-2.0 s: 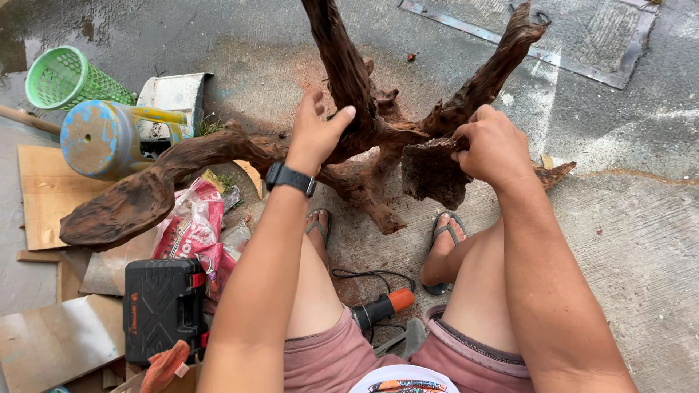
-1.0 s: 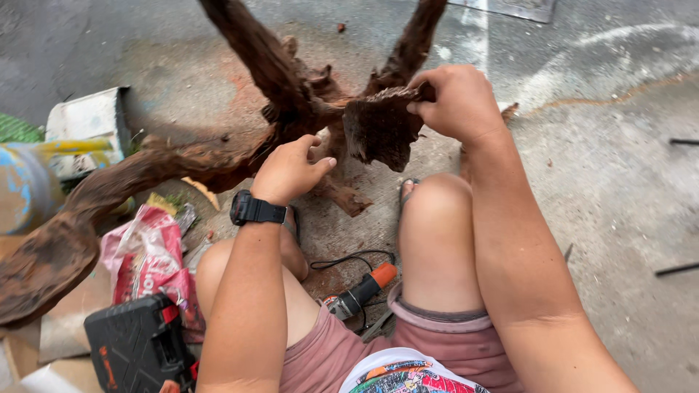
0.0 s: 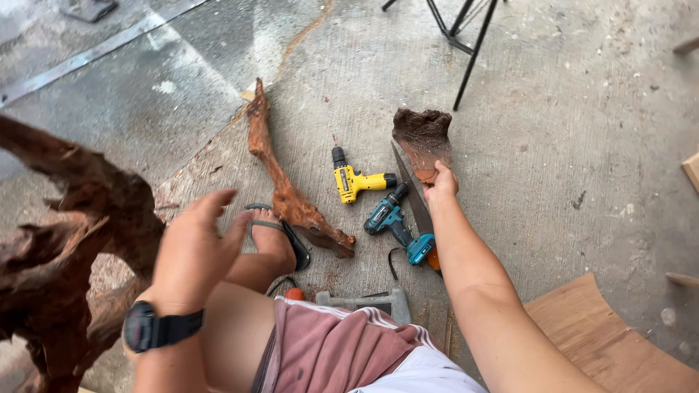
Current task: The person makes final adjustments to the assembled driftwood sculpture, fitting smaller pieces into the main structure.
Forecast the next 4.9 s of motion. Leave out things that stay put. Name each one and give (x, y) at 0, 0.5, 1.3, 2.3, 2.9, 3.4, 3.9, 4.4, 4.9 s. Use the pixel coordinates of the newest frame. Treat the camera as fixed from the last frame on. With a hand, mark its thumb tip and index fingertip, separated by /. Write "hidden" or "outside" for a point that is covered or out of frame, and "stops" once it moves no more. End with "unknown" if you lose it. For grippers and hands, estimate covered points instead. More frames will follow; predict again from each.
short dark driftwood slab: (423, 140) (436, 154) (436, 154) (436, 154) (436, 154) (436, 154) (436, 154) hidden hidden
long reddish driftwood branch: (281, 180) (281, 180) (281, 180) (281, 180) (281, 180) (278, 178) (242, 80) outside outside
left hand: (249, 221)/(237, 198) (292, 220)/(287, 207) outside outside (35, 341)/(30, 332) (75, 325)/(71, 316) (73, 344)/(67, 333) outside outside
right hand: (440, 157)/(444, 166) (464, 185)/(478, 190) outside outside (231, 156)/(246, 153) (268, 194)/(277, 189) (235, 38)/(203, 70) outside outside

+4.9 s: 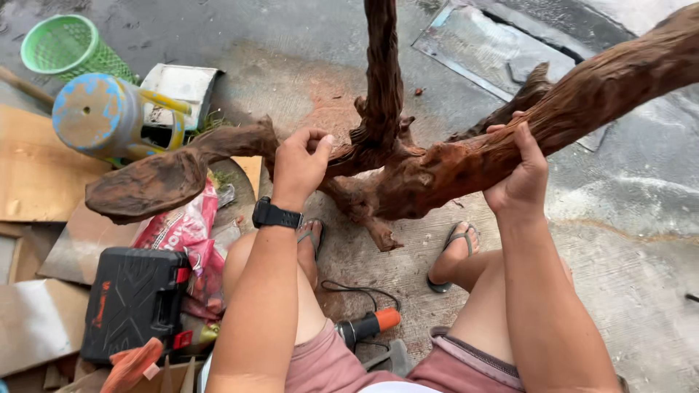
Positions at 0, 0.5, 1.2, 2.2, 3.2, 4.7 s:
long reddish driftwood branch: (541, 126) (482, 110) (425, 99) (308, 74) (234, 106) (271, 183)
left hand: (327, 145)/(326, 142) (333, 157)/(334, 146) (361, 191)/(344, 134) (293, 156)/(289, 139) (273, 158)/(272, 131) (278, 154)/(261, 118)
right hand: (520, 128)/(512, 121) (413, 142)/(427, 128) (356, 140)/(368, 124) (296, 99)/(327, 89) (282, 116)/(293, 102) (287, 170)/(281, 131)

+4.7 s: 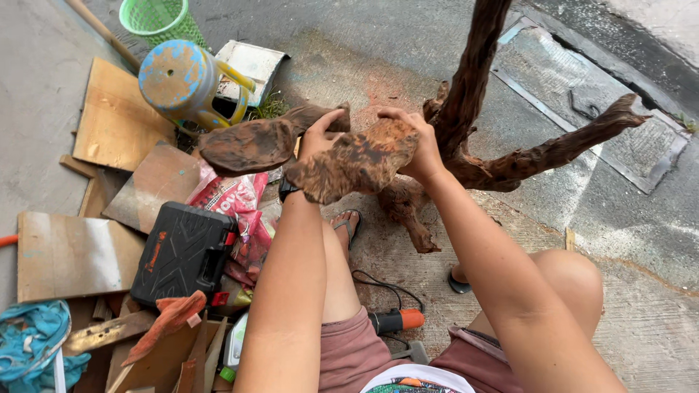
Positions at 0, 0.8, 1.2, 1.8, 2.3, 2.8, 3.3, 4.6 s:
long reddish driftwood branch: (366, 158) (352, 140) (352, 129) (333, 96) (310, 84) (338, 74) (398, 56) (397, 116)
left hand: (365, 135)/(354, 99) (360, 154)/(352, 126) (366, 143)/(358, 128) (397, 113)/(384, 95) (316, 87)/(324, 79) (313, 80)/(322, 55) (364, 85)/(376, 85) (363, 97)/(398, 95)
right hand: (371, 151)/(377, 113) (372, 146)/(371, 107) (372, 139)/(368, 98) (358, 114)/(358, 85) (364, 138)/(360, 88) (348, 148)/(358, 131) (367, 98)/(385, 93) (392, 204)/(402, 193)

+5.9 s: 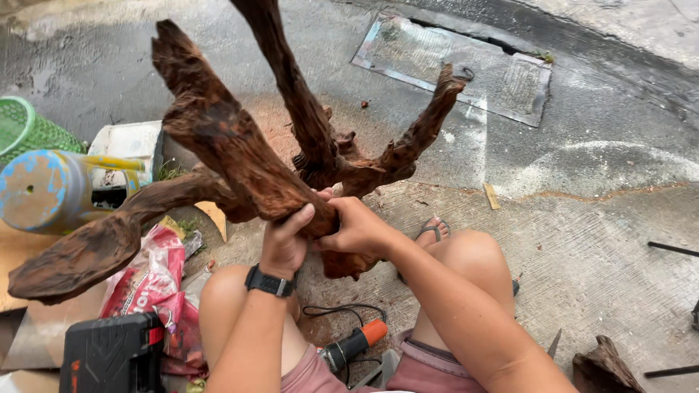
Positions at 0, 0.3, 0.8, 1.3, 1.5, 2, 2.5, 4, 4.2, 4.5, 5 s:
large branching driftwood sculpture: (322, 169) (322, 169) (322, 169) (322, 169) (322, 169) (300, 189) (331, 205) (376, 200) (388, 202) (416, 203) (446, 210)
long reddish driftwood branch: (262, 175) (283, 165) (289, 162) (329, 147) (349, 138) (371, 132) (379, 150) (586, 162) (612, 187) (645, 198) outside
left hand: (315, 215)/(317, 198) (334, 210)/(319, 190) (347, 205)/(330, 188) (260, 242)/(251, 210) (208, 239)/(199, 211) (124, 281)/(108, 246) (249, 296)/(213, 272) (686, 228)/(675, 231) outside (698, 277)/(689, 268) (464, 177)/(462, 154)
right hand: (313, 255)/(317, 228) (311, 250)/(317, 209) (324, 242)/(329, 192) (361, 224)/(368, 179) (366, 220)/(382, 175) (380, 221)/(391, 174) (399, 225)/(407, 169) (514, 231)/(545, 190) (498, 222)/(529, 187) (587, 240)/(646, 219) (628, 212)/outside

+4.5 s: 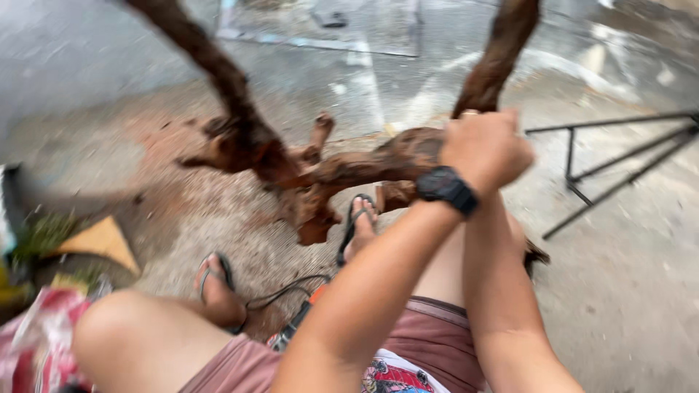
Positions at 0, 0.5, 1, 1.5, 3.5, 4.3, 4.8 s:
large branching driftwood sculpture: (284, 169) (305, 168) (247, 181) (252, 164) (227, 184) (224, 176) (223, 178)
long reddish driftwood branch: (481, 93) (511, 43) (399, 19) (314, 109) hidden (271, 88) (276, 105)
left hand: (519, 151)/(516, 145) (308, 128)/(297, 105) (180, 165)/(137, 143) (239, 193)/(210, 158) (237, 229)/(206, 225) stops
right hand: (450, 147)/(487, 112) (458, 112)/(515, 57) (362, 45)/outside (292, 80)/(367, 50) unknown

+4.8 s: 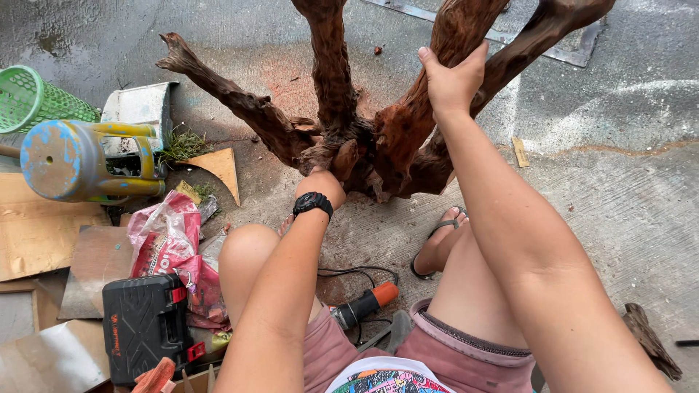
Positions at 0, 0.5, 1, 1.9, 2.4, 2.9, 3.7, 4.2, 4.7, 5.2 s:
long reddish driftwood branch: (428, 87) (408, 93) (404, 93) (450, 110) (424, 109) (396, 96) (383, 78) (388, 81) (376, 89) (379, 95)
right hand: (420, 39)/(476, 27) (389, 57)/(429, 32) (386, 57)/(425, 43) (403, 132)/(442, 116) (385, 152)/(410, 124) (371, 141)/(395, 99) (370, 119)/(381, 76) (372, 111)/(390, 59) (357, 114)/(380, 50) (361, 101)/(392, 53)

